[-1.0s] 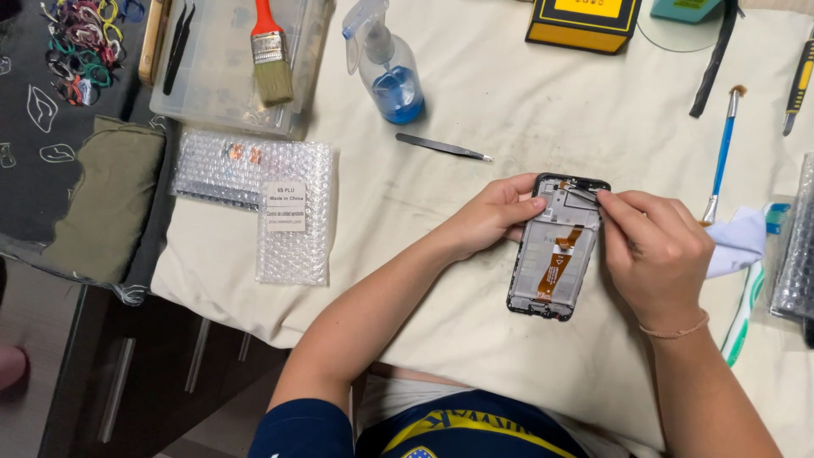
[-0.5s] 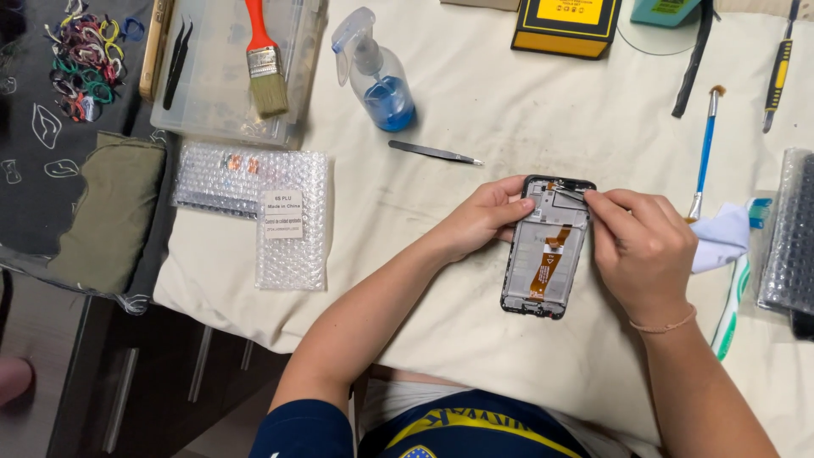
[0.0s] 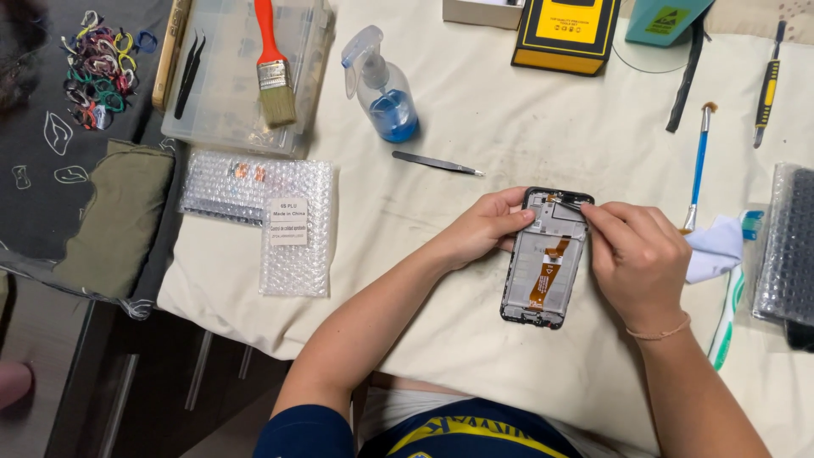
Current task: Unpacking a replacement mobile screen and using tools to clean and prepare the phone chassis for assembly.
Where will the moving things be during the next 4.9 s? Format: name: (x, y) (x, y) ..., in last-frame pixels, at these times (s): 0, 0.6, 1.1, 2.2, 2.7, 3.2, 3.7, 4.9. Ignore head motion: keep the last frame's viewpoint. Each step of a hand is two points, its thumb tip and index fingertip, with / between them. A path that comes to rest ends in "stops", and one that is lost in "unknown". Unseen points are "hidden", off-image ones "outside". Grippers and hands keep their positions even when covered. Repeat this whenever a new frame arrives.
phone chassis with orange flex cable: (546, 258) (546, 256) (545, 251) (556, 226) (550, 220) stops
black pointed tweezers: (576, 210) (574, 208) (590, 205) (648, 196) stops
thin blue-handled brush: (700, 167) (700, 167) (700, 167) (700, 167) (705, 151) outside outside outside
left hand: (535, 212)/(553, 207) (535, 211)/(551, 206) (528, 202)/(548, 201) (490, 181)/(502, 149) (485, 191)/(509, 160) (508, 290)/(538, 175) (518, 286)/(535, 171) (519, 284)/(533, 171)
right hand: (599, 211)/(587, 210) (597, 212)/(585, 209) (604, 209)/(598, 203) (591, 204)/(587, 194) (685, 169)/(695, 155) (792, 64)/(799, 68) outside outside

